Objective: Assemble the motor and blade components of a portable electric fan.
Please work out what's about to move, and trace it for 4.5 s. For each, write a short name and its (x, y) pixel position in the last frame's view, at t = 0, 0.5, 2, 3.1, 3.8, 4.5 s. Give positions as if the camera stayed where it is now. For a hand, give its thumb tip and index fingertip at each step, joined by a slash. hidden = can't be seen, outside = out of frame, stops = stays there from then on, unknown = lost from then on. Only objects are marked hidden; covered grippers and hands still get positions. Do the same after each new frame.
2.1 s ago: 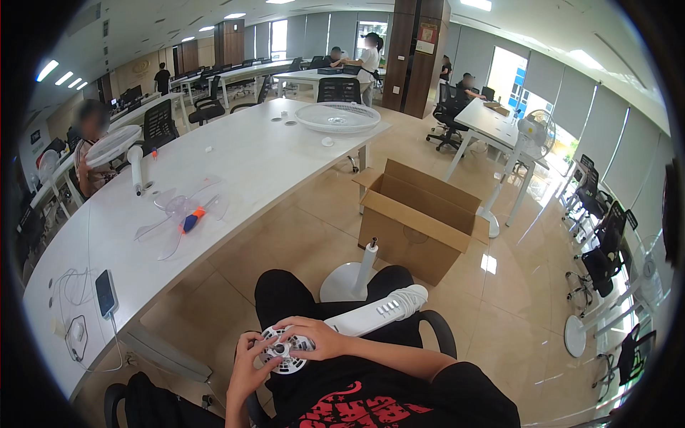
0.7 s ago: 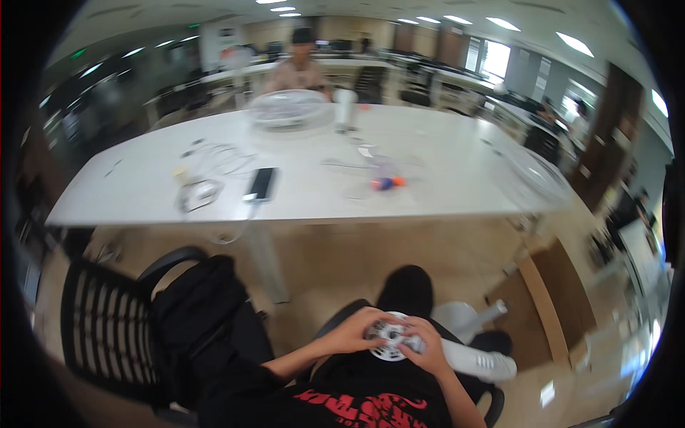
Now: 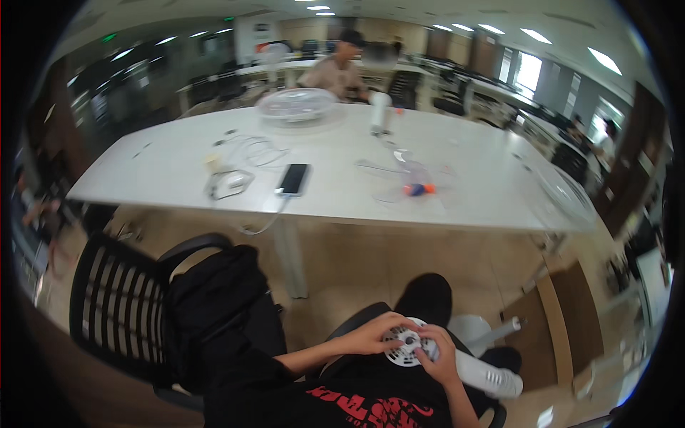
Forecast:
left hand: (402, 346)/(414, 327) (391, 342)/(400, 325) (385, 343)/(395, 323) (392, 352)/(400, 327) stops
right hand: (415, 350)/(420, 336) (401, 351)/(411, 334) (404, 348)/(411, 333) (490, 323)/(531, 297) (417, 339)/(418, 324) (409, 343)/(413, 331)

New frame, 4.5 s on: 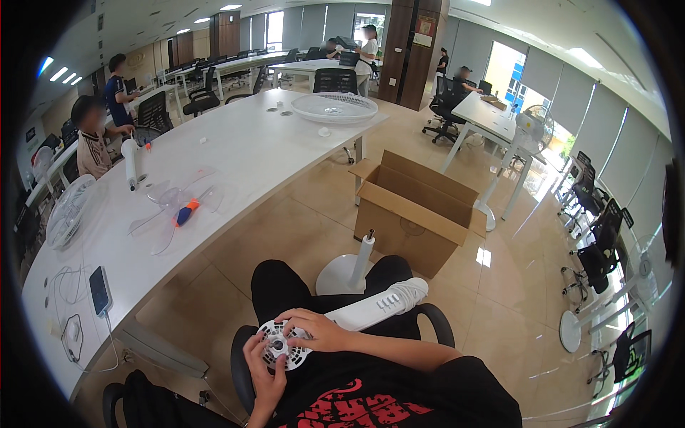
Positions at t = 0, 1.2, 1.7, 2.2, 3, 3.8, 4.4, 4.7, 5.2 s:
right hand: (287, 344)/(281, 331) (319, 281)/(310, 276) (288, 343)/(291, 337) (290, 345)/(294, 339) (291, 343)/(284, 331) (297, 342)/(289, 332) (295, 342)/(287, 331) (293, 342)/(284, 330) (295, 343)/(288, 335)

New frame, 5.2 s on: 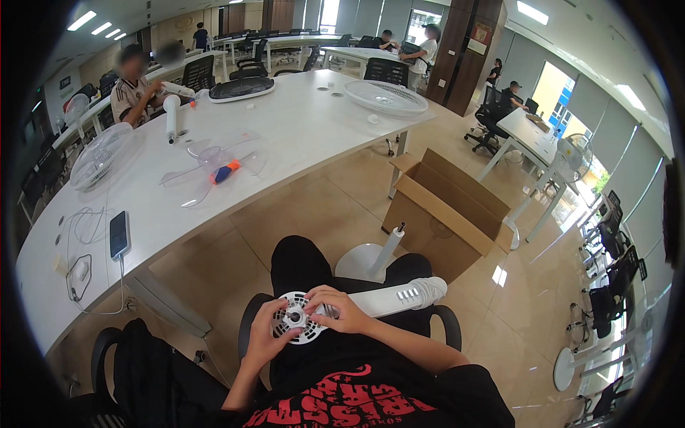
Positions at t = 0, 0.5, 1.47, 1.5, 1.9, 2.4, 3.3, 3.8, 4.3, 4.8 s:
left hand: (295, 331)/(285, 303) (290, 327)/(286, 305) (310, 354)/(265, 298) (309, 353)/(265, 298) stops
right hand: (311, 319)/(306, 309) (307, 321)/(300, 307) (307, 334)/(286, 320) (307, 335)/(285, 321) (303, 333)/(284, 313) (299, 333)/(277, 312) (306, 332)/(279, 317) (301, 332)/(284, 318) (298, 333)/(282, 312) (315, 333)/(297, 296)

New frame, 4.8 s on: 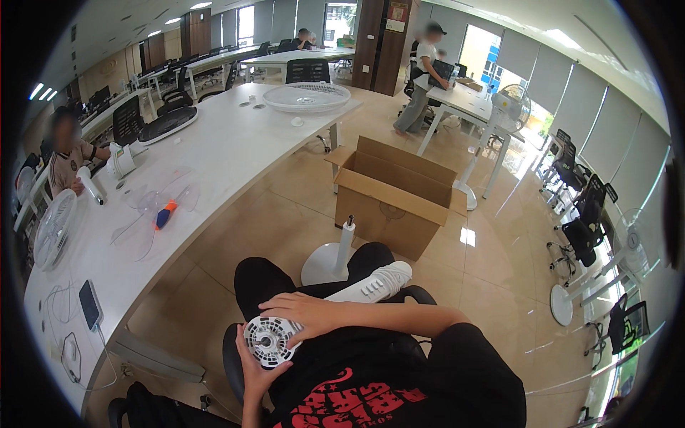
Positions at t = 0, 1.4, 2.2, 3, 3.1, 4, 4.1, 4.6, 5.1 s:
white fan motor head with control column: (332, 305) (329, 310) (332, 302) (323, 305) (318, 303) (323, 307) (323, 306) (320, 307) (327, 303)
clear plastic fan blade: (152, 204) (152, 204) (151, 204) (131, 234) (160, 269) (250, 322) stops
left hand: (292, 365)/(237, 325) (293, 364)/(254, 319) (159, 235)/(145, 214) (134, 274)/(133, 269) (168, 321)/(162, 309) (263, 378)/(240, 358) (259, 378)/(236, 358) (262, 377)/(239, 356) (243, 329)/(237, 310)
right hand: (292, 348)/(263, 318) (303, 354)/(278, 313) (296, 352)/(272, 310) (296, 343)/(275, 308) (294, 340)/(273, 304) (299, 345)/(276, 304) (299, 346)/(276, 305) (296, 346)/(274, 308) (292, 347)/(273, 309)

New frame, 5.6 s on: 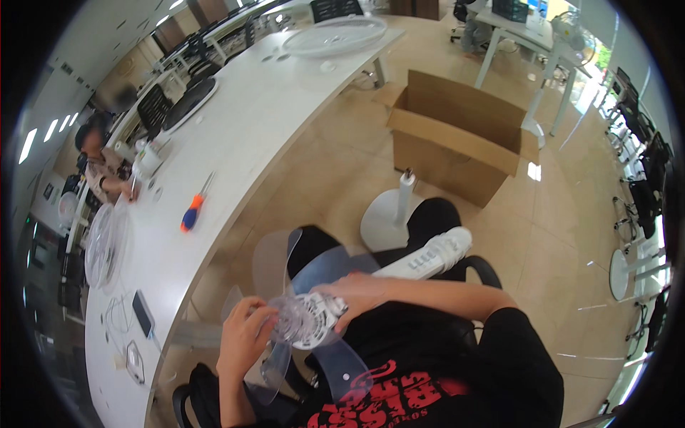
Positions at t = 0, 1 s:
white fan motor head with control column: (381, 281) (401, 266)
clear plastic fan blade: (291, 319) (314, 264)
left hand: (272, 322)/(271, 315) (316, 253)/(308, 240)
right hand: (336, 333)/(309, 290) (357, 283)/(351, 245)

